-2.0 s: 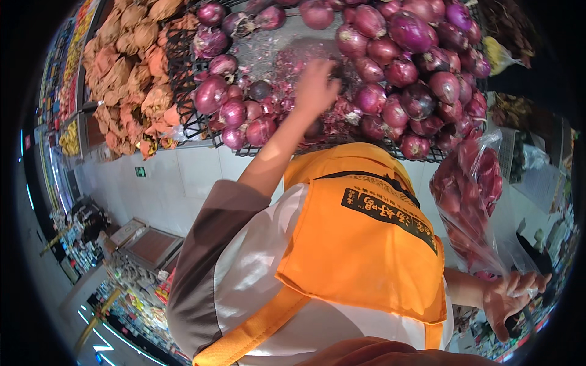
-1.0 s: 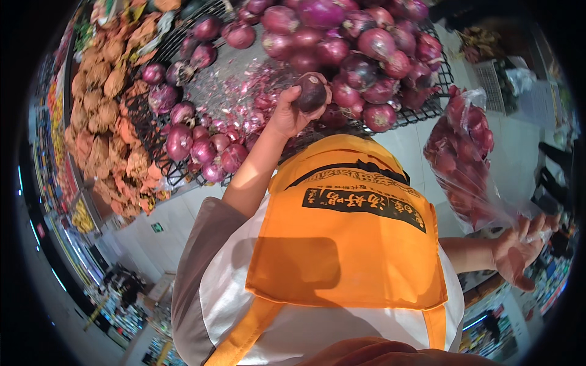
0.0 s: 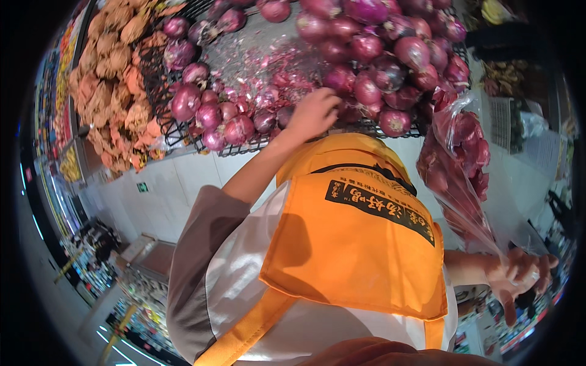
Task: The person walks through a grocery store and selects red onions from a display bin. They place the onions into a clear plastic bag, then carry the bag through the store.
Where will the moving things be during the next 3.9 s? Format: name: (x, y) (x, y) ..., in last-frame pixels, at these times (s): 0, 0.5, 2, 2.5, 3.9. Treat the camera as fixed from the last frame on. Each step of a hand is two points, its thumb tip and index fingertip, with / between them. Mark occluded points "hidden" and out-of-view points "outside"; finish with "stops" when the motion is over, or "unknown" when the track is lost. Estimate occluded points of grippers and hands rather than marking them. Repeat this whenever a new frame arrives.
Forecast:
clear plastic bag of red onion skins: (456, 169) (460, 85) (462, 133) (442, 159) (452, 213)
small dark red onion: (301, 104) (291, 110) hidden hidden hidden
larger dark red onion: hidden hidden hidden (250, 2) (446, 220)
left hand: (335, 115)/(338, 103) (295, 119)/(289, 104) outside (214, 5)/outside (450, 214)/(453, 207)

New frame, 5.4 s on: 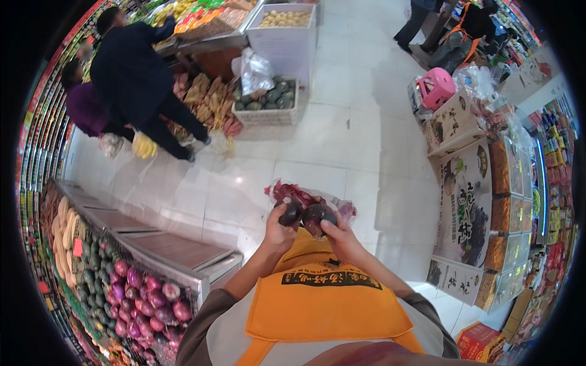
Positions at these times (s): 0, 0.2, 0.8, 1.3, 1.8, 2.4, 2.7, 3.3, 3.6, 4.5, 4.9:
clear plastic bag of red onion skins: (307, 199) (351, 155) (364, 73) (412, 42) (382, 29) (371, 10) (369, 2) (365, 32) (356, 67) (320, 268) (261, 358)
small dark red onion: (289, 214) (324, 162) (393, 59) (395, 28) (343, 20) hidden hidden hidden hidden hidden hidden
larger dark red onion: (318, 219) (349, 172) (402, 81) (401, 36) (351, 20) hidden hidden hidden hidden hidden hidden
left hand: (281, 201)/(295, 198) (312, 154)/(334, 155) (391, 55)/(399, 61) (390, 23)/(398, 28) (338, 18)/(344, 19) (323, 29)/(325, 30) (363, 21)/(360, 27) (358, 58)/(360, 64) (363, 94)/(366, 95) (341, 274)/(331, 281) outside
right hand: (322, 220)/(318, 207) (356, 170)/(350, 164) (396, 79)/(401, 80) (403, 39)/(401, 42) (401, 28)/(401, 30) (389, 6)/(388, 7) outside/(380, 2) outside/(361, 5) (329, 20)/(336, 34) (261, 262)/(279, 271) (204, 332)/(212, 336)

